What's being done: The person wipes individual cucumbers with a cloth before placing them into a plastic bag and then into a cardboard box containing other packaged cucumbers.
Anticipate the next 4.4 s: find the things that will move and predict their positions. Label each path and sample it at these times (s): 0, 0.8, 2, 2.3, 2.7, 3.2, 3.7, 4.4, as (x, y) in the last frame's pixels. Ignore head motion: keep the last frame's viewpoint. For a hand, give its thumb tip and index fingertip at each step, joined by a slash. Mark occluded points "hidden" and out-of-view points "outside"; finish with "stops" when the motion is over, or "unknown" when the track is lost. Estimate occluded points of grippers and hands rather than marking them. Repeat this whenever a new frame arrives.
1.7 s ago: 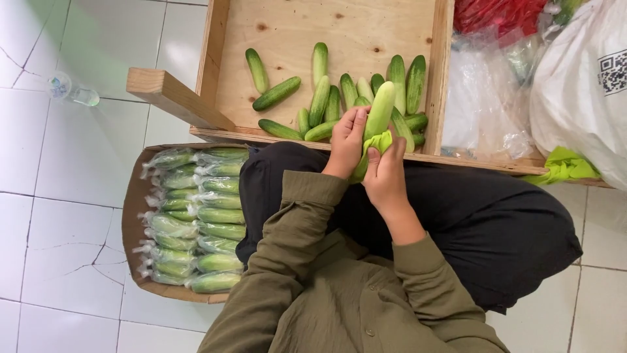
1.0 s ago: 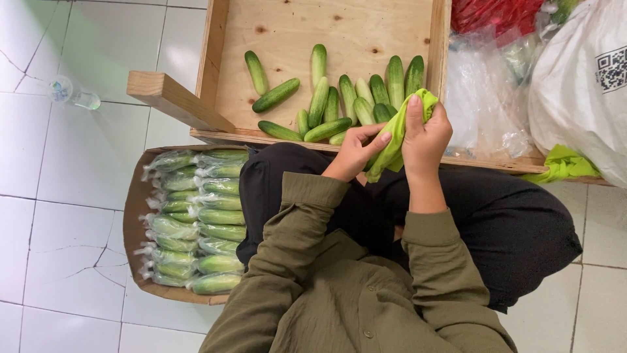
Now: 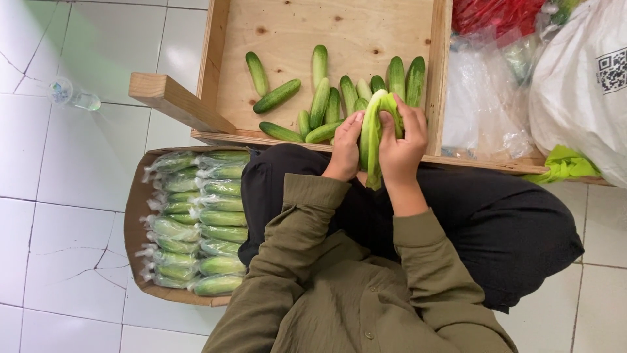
pale green cucumber: (368, 132) (371, 134) (358, 118) (344, 125) (357, 124) (367, 131) (363, 121) (346, 125)
lime green cloth: (377, 132) (376, 131) (359, 148) (349, 164) (357, 159) (372, 130) (362, 149) (351, 158)
left hand: (360, 114)/(373, 108) (363, 114)/(378, 110) (342, 106)/(346, 100) (326, 104)/(338, 98) (339, 102)/(348, 95) (366, 111)/(370, 98) (349, 102)/(356, 99) (328, 101)/(346, 104)
right hand: (386, 110)/(394, 93) (387, 110)/(389, 94) (365, 135)/(369, 119) (351, 163)/(363, 142) (362, 153)/(371, 133) (384, 106)/(384, 90) (370, 141)/(377, 121) (353, 156)/(362, 133)

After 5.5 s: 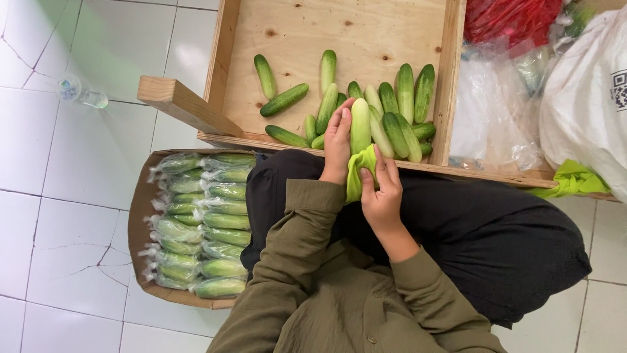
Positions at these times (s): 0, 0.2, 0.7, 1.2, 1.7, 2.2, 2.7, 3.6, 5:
pale green cucumber: (361, 135) (373, 134) (369, 145) (363, 131) (364, 129) (371, 141) (341, 129) (354, 130) (359, 128)
lime green cloth: (360, 170) (370, 158) (375, 148) (363, 163) (365, 154) (373, 139) (353, 170) (361, 164) (368, 153)
left hand: (344, 109)/(351, 99) (365, 115)/(376, 109) (364, 118)/(371, 108) (356, 111)/(373, 111) (347, 112)/(376, 107) (360, 111)/(372, 124) (315, 105)/(339, 101) (340, 110)/(360, 95) (352, 108)/(351, 104)
right hand: (364, 167)/(375, 143) (383, 150)/(385, 130) (385, 134)/(388, 115) (371, 152)/(378, 130) (370, 144)/(378, 122) (378, 123)/(389, 104) (355, 164)/(363, 141) (367, 153)/(363, 142) (382, 135)/(371, 151)

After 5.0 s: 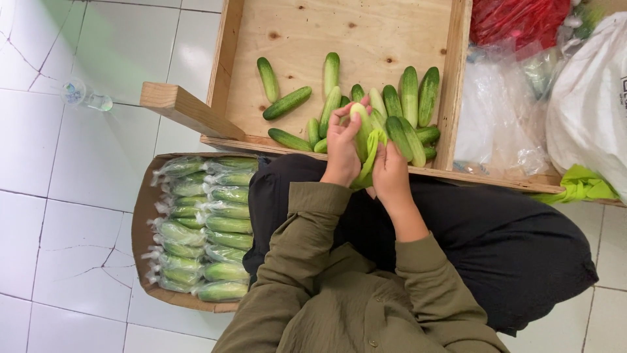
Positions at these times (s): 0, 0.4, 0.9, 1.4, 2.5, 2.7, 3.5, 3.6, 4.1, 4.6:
pale green cucumber: (362, 132) (358, 139) (418, 166) (489, 189) (490, 170) (491, 171) (493, 182) (499, 185) (525, 213) (529, 262)
lime green cloth: (371, 157) (385, 160) (401, 165) stops
clear plastic bag: hidden hidden hidden hidden (491, 110) (506, 108) (485, 122) (475, 144) (430, 190) (424, 205)
left hand: (356, 113)/(354, 108) (338, 113)/(336, 110) (414, 142)/(414, 132) (489, 157)/(487, 156) (506, 119)/(494, 120) (512, 120)/(503, 116) (484, 127)/(482, 123) (469, 143)/(470, 133) (432, 200)/(426, 193) (418, 209)/(423, 204)
right hand: (385, 139)/(374, 155) (386, 155)/(404, 142) (412, 175)/(415, 175) (486, 204)/(481, 193) (489, 180)/(483, 174) (490, 182)/(484, 175) (488, 195)/(488, 182) (493, 198)/(493, 183) (518, 240)/(550, 213) (537, 282)/(570, 266)

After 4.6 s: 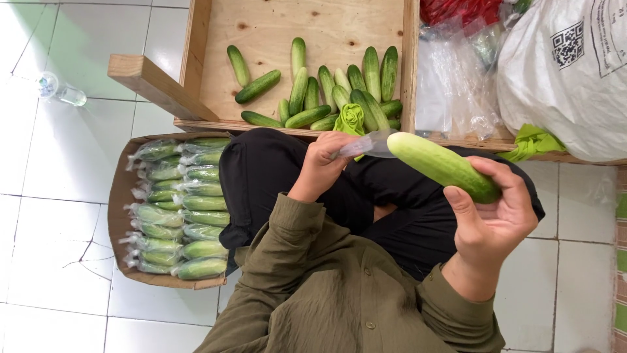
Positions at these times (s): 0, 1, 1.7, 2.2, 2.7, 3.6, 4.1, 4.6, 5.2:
pale green cucumber: (443, 167) (451, 166) (390, 171) (353, 157) (355, 191) (330, 159) (343, 168) (347, 174) (345, 173)
clear plastic bag: (364, 146) (369, 154) (376, 177) (358, 188) (370, 179) (327, 120) (363, 135) (369, 142) (367, 140)
left hand: (359, 150)/(363, 144) (361, 161)/(369, 154) (377, 190)/(381, 158) (374, 181)/(372, 167) (367, 167)/(379, 168) (330, 139)/(332, 132) (367, 164)/(365, 149) stops
right hand: (449, 182)/(476, 164) (455, 177)/(482, 158) (390, 176)/(403, 155) (377, 174)/(398, 136) (389, 160)/(393, 168) (367, 181)/(368, 174) (366, 161)/(375, 136) (394, 125)/(400, 118) (379, 139)/(388, 138)

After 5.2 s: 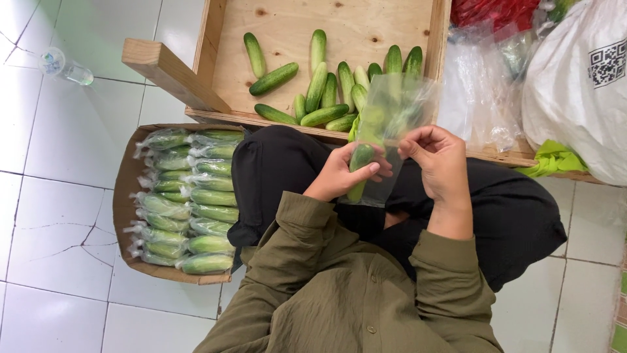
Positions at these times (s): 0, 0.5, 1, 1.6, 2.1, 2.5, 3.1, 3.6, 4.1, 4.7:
pale green cucumber: (360, 172) (349, 159) (343, 149) (345, 142) (341, 179) (348, 212) (350, 211) (343, 210) hidden hidden
clear plastic bag: (385, 139) (358, 129) (332, 111) (333, 104) (323, 150) (367, 186) (375, 182) (378, 186) (385, 169) (412, 173)
left hand: (380, 166)/(384, 151) (364, 145)/(369, 131) (346, 127)/(344, 118) (333, 131)/(342, 115) (325, 133)/(340, 142) (378, 181)/(368, 197) (383, 166)/(365, 195) (386, 185)/(369, 203) (373, 168)/(373, 179) (393, 176)/(393, 170)
right hand: (398, 140)/(407, 139) (377, 166)/(384, 151) (351, 166)/(356, 149) (346, 164)/(355, 144) (353, 188)/(352, 168) (359, 185)/(356, 149) (391, 149)/(386, 147) (417, 181)/(408, 175) (412, 169)/(409, 166) (447, 174)/(446, 170)

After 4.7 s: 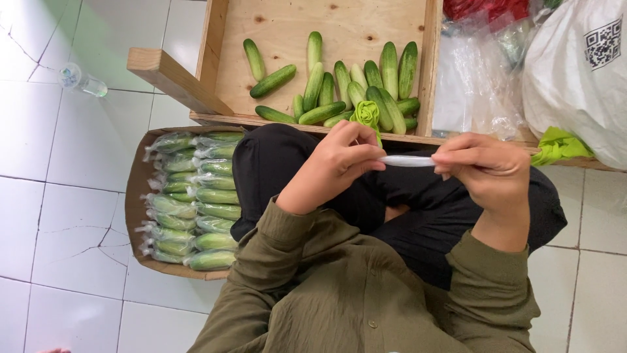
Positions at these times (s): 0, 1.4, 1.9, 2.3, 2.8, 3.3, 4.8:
pale green cucumber: hidden (358, 148) (356, 161) (354, 174) (358, 176) (361, 178) (369, 170)
clear plastic bag: (402, 161) (357, 146) (351, 144) (355, 168) (358, 172) (361, 173) (374, 168)
left hand: (383, 164)/(383, 158) (350, 139)/(343, 140) (352, 146)/(349, 142) (367, 154)/(364, 147) (362, 162)/(360, 154) (363, 160)/(363, 156) (376, 168)/(385, 151)
right hand: (437, 160)/(435, 157) (342, 154)/(341, 155) (349, 152)/(348, 153) (370, 146)/(370, 152) (364, 151)/(357, 140) (364, 153)/(363, 152) (380, 165)/(385, 163)

